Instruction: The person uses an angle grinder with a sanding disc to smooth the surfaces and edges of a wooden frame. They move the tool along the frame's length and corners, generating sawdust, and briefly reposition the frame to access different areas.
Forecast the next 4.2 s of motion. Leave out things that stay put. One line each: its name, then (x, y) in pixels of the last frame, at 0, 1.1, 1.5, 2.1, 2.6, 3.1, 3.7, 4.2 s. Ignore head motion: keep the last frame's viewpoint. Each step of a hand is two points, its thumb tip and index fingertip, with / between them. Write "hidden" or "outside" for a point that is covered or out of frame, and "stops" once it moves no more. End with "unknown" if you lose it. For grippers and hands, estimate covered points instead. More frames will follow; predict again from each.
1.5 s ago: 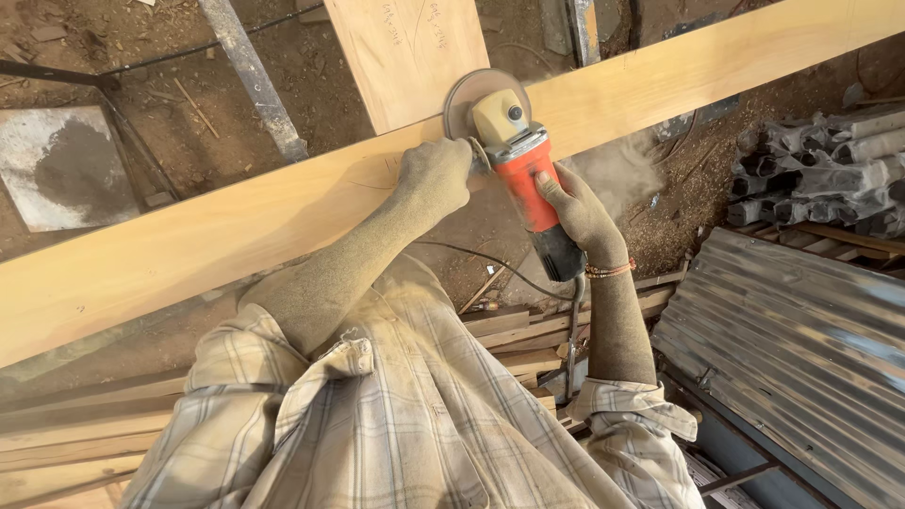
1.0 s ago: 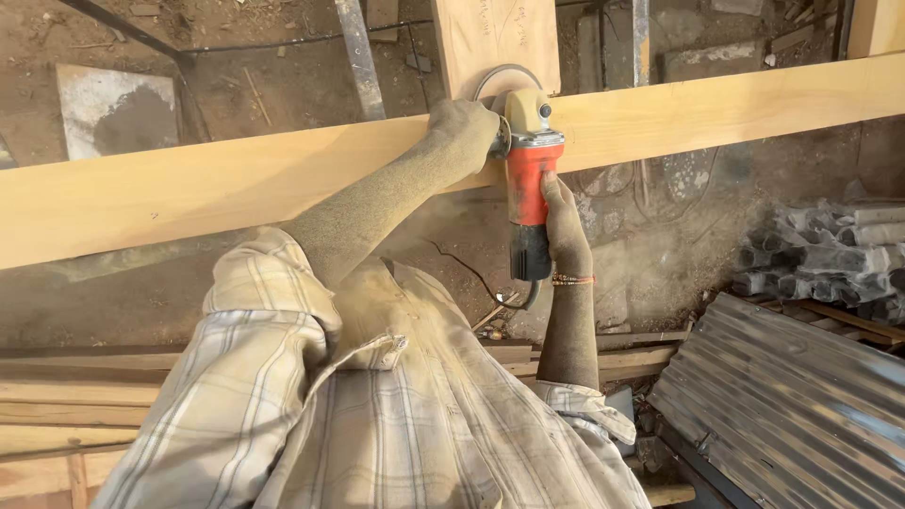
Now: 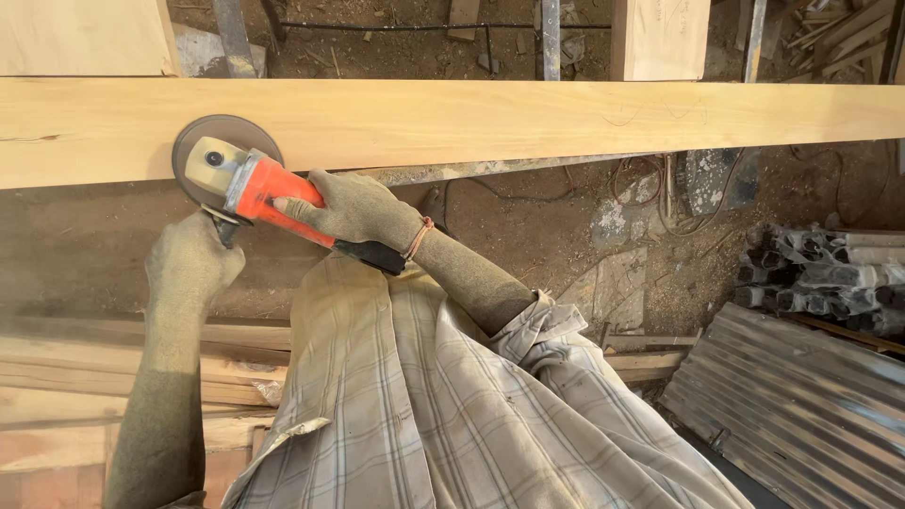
orange angle grinder with sanding disc: (263, 188) (760, 181) (745, 201) (622, 186) (439, 156) (346, 165) (408, 174) (530, 176)
left hand: (227, 250)/(219, 241) (702, 176)/(704, 171) (704, 190)/(702, 179) (213, 81)/(121, 24) outside (290, 223)/(249, 188) (337, 213)/(337, 185) (459, 198)/(463, 177)
right hand: (284, 210)/(319, 200) (780, 177)/(747, 182) (730, 220)/(737, 196) (605, 211)/(601, 182) (430, 194)/(433, 154) (353, 212)/(361, 171) (408, 176)/(415, 162) (539, 178)/(539, 172)

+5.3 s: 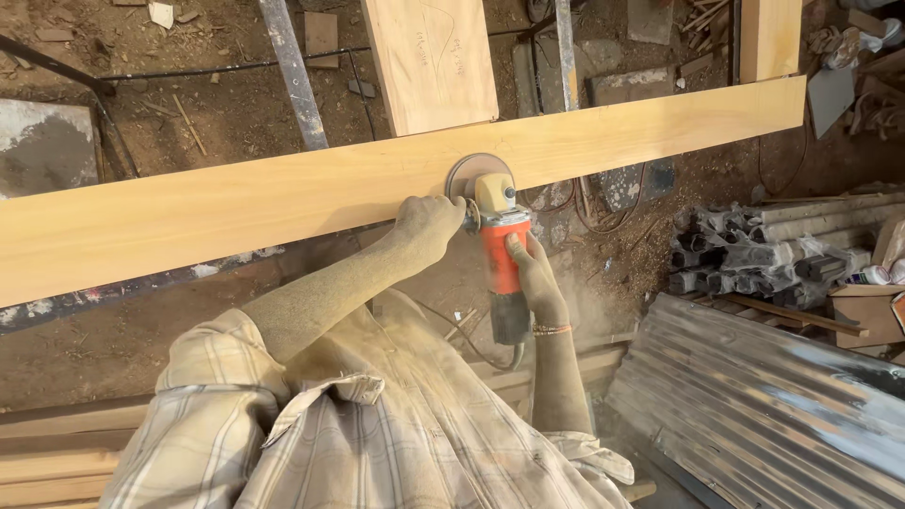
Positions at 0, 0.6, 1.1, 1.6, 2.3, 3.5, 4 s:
orange angle grinder with sanding disc: (503, 243) (313, 228) (497, 180) (598, 173) (646, 189) (574, 161) (705, 145)
left hand: (435, 234)/(449, 205) (253, 270)/(248, 255) (440, 207)/(437, 193) (540, 197)/(539, 182) (593, 172)/(591, 166) (516, 182)/(514, 169) (651, 156)/(651, 143)
right hand: (511, 232)/(499, 222) (314, 235)/(337, 219) (510, 179)/(511, 175) (615, 172)/(605, 166) (665, 180)/(640, 177) (594, 155)/(580, 152) (722, 137)/(695, 134)

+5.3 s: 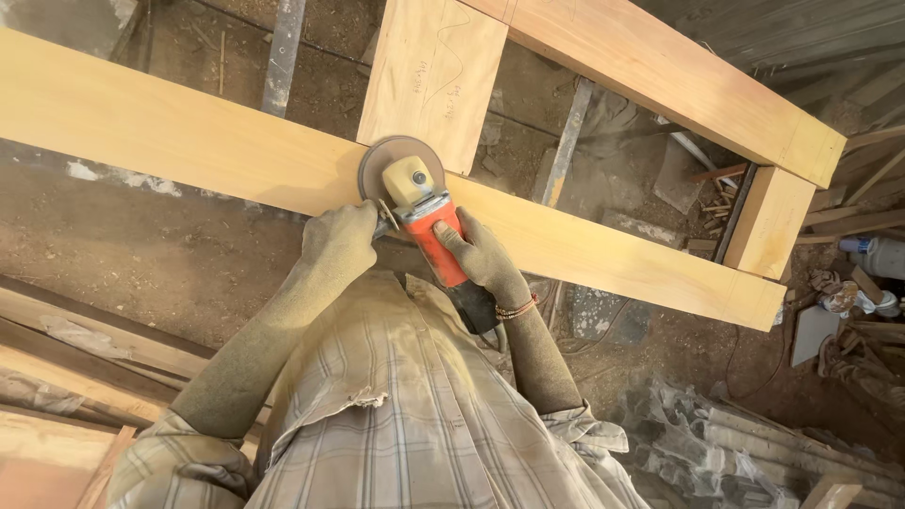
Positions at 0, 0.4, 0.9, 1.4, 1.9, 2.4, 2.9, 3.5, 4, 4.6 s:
orange angle grinder with sanding disc: (430, 225) (405, 176) (452, 90) outside (510, 47) (622, 100) outside outside outside (642, 76)
left hand: (360, 240)/(361, 223) (331, 181)/(336, 165) (374, 102)/(378, 85) outside (433, 52)/(436, 41) (556, 78)/(563, 67) outside outside outside (583, 42)/(591, 35)
right hand: (438, 221)/(441, 220) (412, 169)/(416, 163) (461, 76)/(455, 90) outside (524, 23)/(509, 41) (640, 79)/(609, 91) outside outside outside (669, 52)/(636, 67)

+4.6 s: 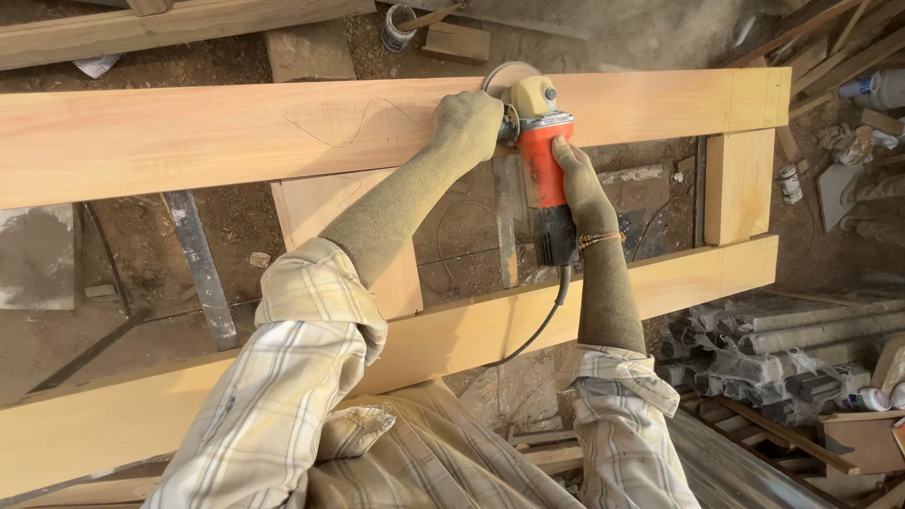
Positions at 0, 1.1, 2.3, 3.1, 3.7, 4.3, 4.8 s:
orange angle grinder with sanding disc: (543, 153) outside (507, 159) (75, 192) outside (203, 180) (484, 145)
left hand: (473, 141)/(477, 129) outside (427, 149)/(435, 137) outside outside (124, 209)/(134, 193) (408, 158)/(411, 146)
right hand: (557, 131)/(533, 142) outside (522, 146)/(500, 152) (51, 187)/(102, 197) outside (180, 168)/(211, 177) (491, 133)/(480, 141)

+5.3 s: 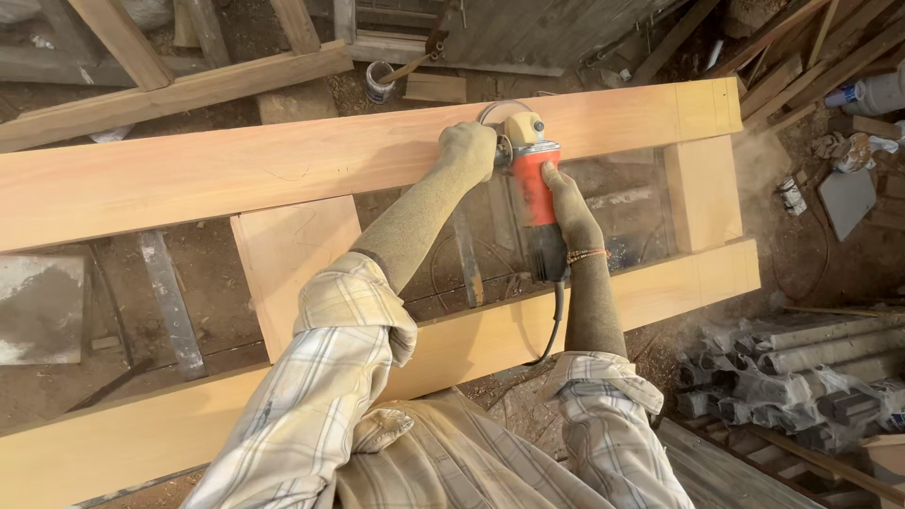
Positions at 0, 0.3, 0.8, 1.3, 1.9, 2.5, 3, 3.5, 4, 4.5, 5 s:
orange angle grinder with sanding disc: (534, 175) (396, 197) (225, 237) (383, 216) (586, 174) (343, 228) (323, 241) (352, 232) (355, 218) (541, 193) (681, 179)
left hand: (476, 169)/(477, 158) (329, 216)/(328, 197) (155, 280)/(159, 259) (320, 242)/(323, 227) (534, 166)/(529, 147) (288, 272)/(282, 254) (276, 297)/(273, 285) (299, 273)/(297, 259) (303, 262)/(302, 249) (477, 209)/(476, 198) (621, 174)/(622, 169)
right hand: (547, 163)/(526, 175) (404, 188)/(394, 197) (213, 238)/(260, 241) (381, 209)/(384, 218) (596, 156)/(572, 161) (349, 225)/(362, 230) (324, 242)/(355, 246) (344, 223)/(353, 228) (349, 210)/(357, 215) (546, 174)/(534, 183) (698, 164)/(672, 169)

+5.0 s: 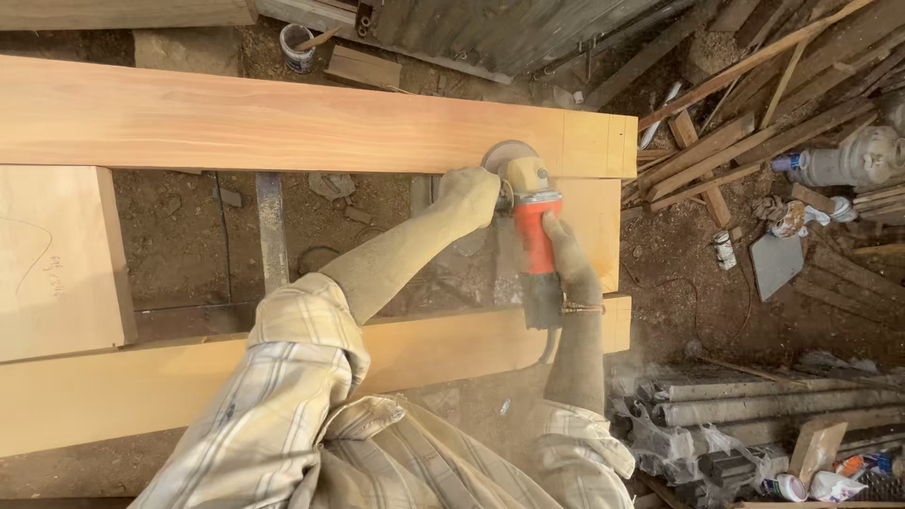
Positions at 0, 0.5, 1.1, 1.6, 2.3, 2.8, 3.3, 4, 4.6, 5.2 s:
orange angle grinder with sanding disc: (534, 226) (443, 198) (36, 234) (42, 433) outside outside (55, 238) (102, 423) (98, 180) (99, 365)
left hand: (475, 209)/(479, 202) (381, 187)/(381, 167) outside (52, 508)/(42, 493) outside outside (16, 314)/(7, 303) (99, 493)/(85, 477) (21, 246)/(16, 227) (99, 444)/(78, 435)
right hand: (549, 214)/(529, 213) (457, 181)/(435, 187) (2, 226)/(47, 241) (6, 465)/(67, 424) outside/(20, 173) outside (22, 239)/(99, 228) (72, 442)/(109, 398) (67, 179)/(125, 187) (87, 382)/(149, 346)

